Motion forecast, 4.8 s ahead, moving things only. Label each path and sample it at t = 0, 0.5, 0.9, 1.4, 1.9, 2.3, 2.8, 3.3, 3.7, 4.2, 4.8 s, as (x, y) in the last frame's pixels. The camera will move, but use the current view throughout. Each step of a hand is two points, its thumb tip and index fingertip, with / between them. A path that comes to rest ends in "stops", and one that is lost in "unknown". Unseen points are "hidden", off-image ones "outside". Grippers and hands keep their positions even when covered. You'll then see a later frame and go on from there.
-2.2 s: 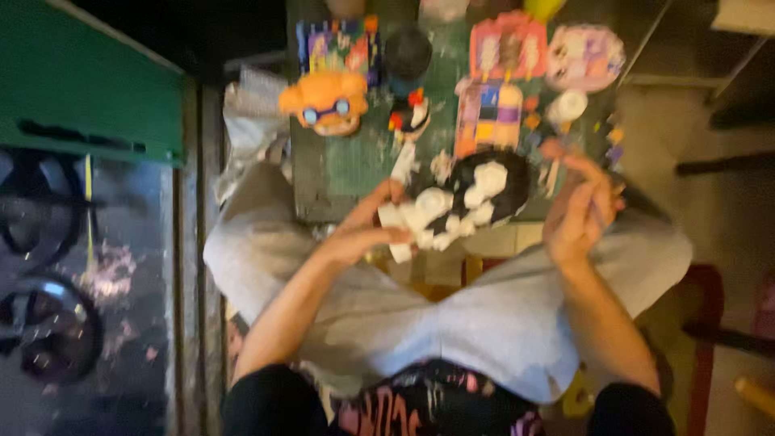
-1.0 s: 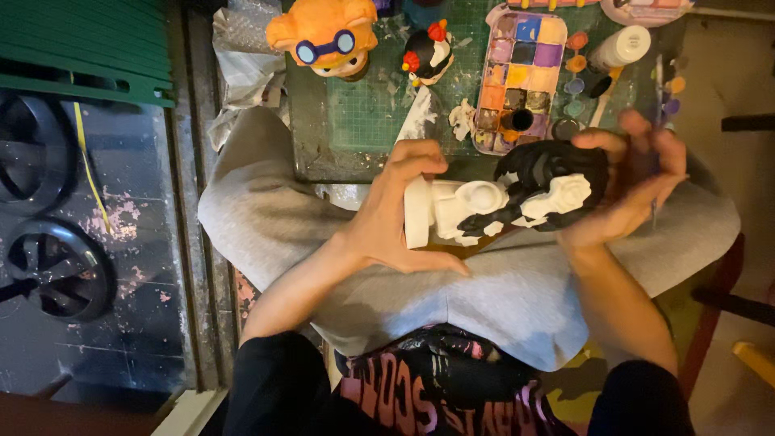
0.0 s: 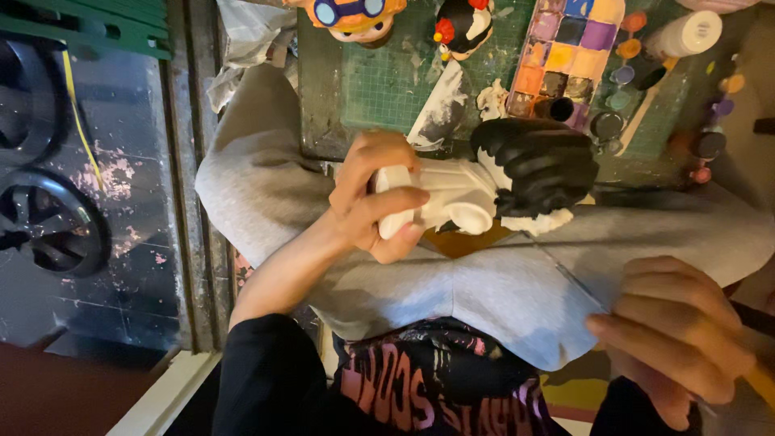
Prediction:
white figurine with black painted hair: (487, 184) (485, 189) (481, 191) (467, 195) (463, 194) (457, 186) stops
thin blue paintbrush: (598, 303) (612, 271) (633, 279) (620, 303) (603, 279) (595, 281) (593, 279) stops
left hand: (420, 223)/(422, 191) (417, 239)/(422, 204) (418, 244)/(425, 209) (410, 255)/(420, 226) (411, 250)/(417, 224) (405, 245)/(411, 220) (403, 245)/(407, 216) (399, 244)/(406, 217) (399, 240)/(407, 217) (401, 246)/(407, 220) (402, 245)/(411, 222)
right hand: (622, 359)/(619, 324) (658, 320)/(589, 263) (644, 342)/(594, 278) (629, 309)/(606, 289) (589, 286)/(577, 263) (602, 280)/(581, 271) (589, 270)/(568, 258) (592, 265)/(569, 254) (573, 276)/(565, 266) (584, 269)/(567, 263) (575, 270)/(564, 264)

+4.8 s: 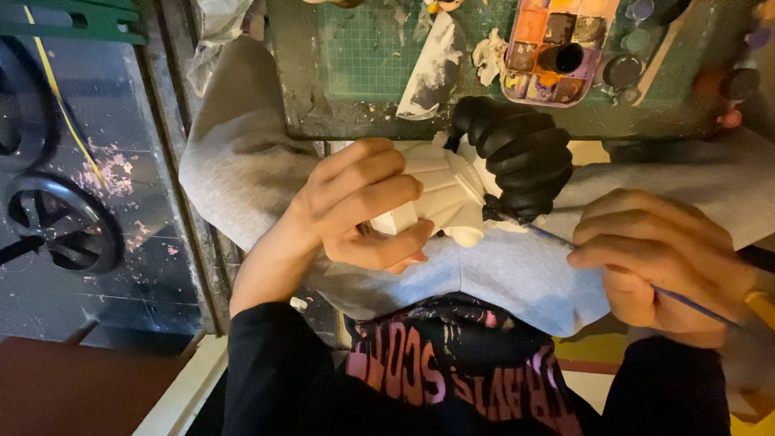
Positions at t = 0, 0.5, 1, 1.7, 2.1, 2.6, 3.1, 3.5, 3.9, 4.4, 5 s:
white figurine with black painted hair: (471, 178) (472, 180) (475, 182) (492, 180) (488, 180) stops
thin blue paintbrush: (609, 265) (607, 266) (615, 266) (671, 241) (648, 263) (635, 267) (631, 266) (645, 246) (641, 251) (642, 247) (642, 243)
left hand: (423, 243)/(430, 222) (429, 244)/(434, 226) (429, 243)/(435, 220) (430, 176)/(435, 144) (428, 185)/(436, 149) stops
right hand: (594, 254)/(583, 248) (584, 258)/(577, 250) (603, 254)/(593, 255) (707, 251)/(664, 229) (654, 282)/(628, 252) (613, 258)/(602, 248) (591, 243)/(593, 238) (659, 245)/(616, 224) (632, 242)/(602, 224) (641, 260)/(602, 231) (640, 256)/(609, 224)

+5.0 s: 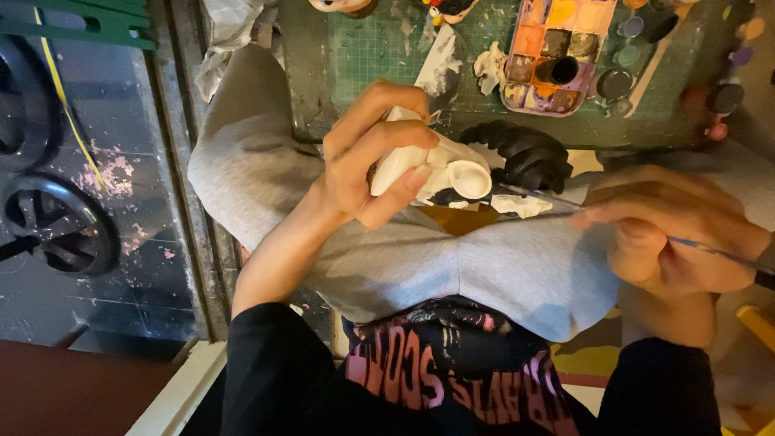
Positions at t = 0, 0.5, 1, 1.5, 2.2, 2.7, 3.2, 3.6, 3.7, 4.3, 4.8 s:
thin blue paintbrush: (630, 225) (620, 234) (621, 226) (612, 228) (603, 232) (608, 230) (608, 227) (607, 231) (597, 230) (594, 231) (592, 237)
left hand: (423, 169)/(428, 134) (421, 160)/(426, 128) (422, 152)/(426, 123) (421, 136)/(422, 112) stops
right hand: (627, 235)/(598, 210) (592, 222)/(579, 207) (593, 215)/(577, 206) (580, 207)/(579, 200) (573, 222)/(572, 213) (559, 219)/(551, 207) (573, 214)/(571, 201) (560, 214)/(554, 202) (568, 210)/(566, 200) (552, 203)/(551, 200) (558, 218)/(556, 212)

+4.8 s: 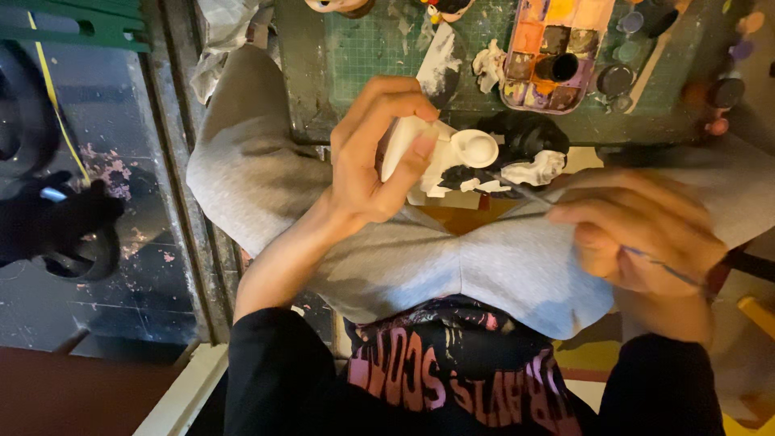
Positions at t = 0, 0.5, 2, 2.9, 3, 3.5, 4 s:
white figurine with black painted hair: (476, 154) (476, 152) (495, 193) (486, 195) (486, 199) stops
thin blue paintbrush: (599, 235) (604, 222) (684, 254) (615, 305) (619, 307) (637, 306) (628, 291)
left hand: (421, 139)/(425, 113) (421, 134)/(423, 110) (414, 232)/(421, 199) (428, 253)/(429, 247) (426, 241)/(429, 253) (409, 234)/(424, 258) (409, 241)/(428, 264)
right hand: (565, 217)/(562, 211) (568, 206)/(566, 197) (749, 268)/(674, 235) (586, 334)/(587, 287) (583, 337)/(592, 285) (614, 310)/(596, 300) (579, 326)/(583, 269)

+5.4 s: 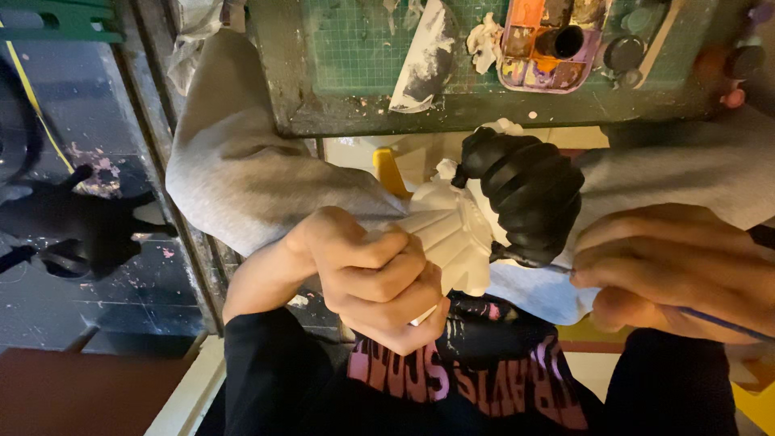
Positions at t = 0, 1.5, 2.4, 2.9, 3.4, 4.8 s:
white figurine with black painted hair: (486, 219) (485, 215) (483, 212) (482, 208) stops
thin blue paintbrush: (632, 292) (625, 297) (622, 307) (603, 317) (586, 328) (571, 324)
right hand: (580, 310)/(587, 273) (570, 317)/(573, 269) (571, 326)/(580, 274) (566, 352)/(577, 283) (579, 382)/(570, 296) (534, 373)/(547, 285)

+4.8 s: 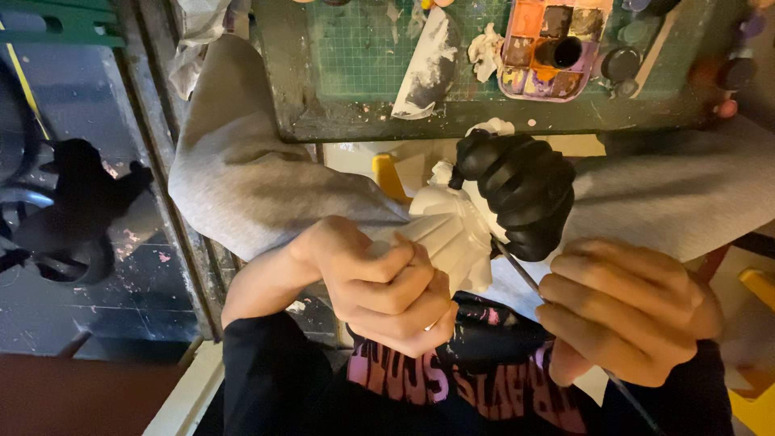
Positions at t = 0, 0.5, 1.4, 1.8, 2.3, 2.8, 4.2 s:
white figurine with black painted hair: (484, 218) (484, 220) (480, 216) (481, 215) (484, 219) (482, 219) (549, 149)
thin blue paintbrush: (575, 334) (565, 334) (572, 335) (579, 333) (586, 332) (588, 326) outside
left hand: (418, 277)/(441, 291) (420, 281)/(442, 291) (416, 275)/(435, 287) (417, 276)/(438, 286) (420, 281)/(439, 290) (420, 283)/(439, 289) (429, 168)/(431, 134)
right hand: (541, 382)/(551, 296) (535, 334)/(558, 302) (590, 352)/(592, 306) (603, 336)/(603, 296) (577, 335)/(573, 312) (594, 332)/(615, 301) outside

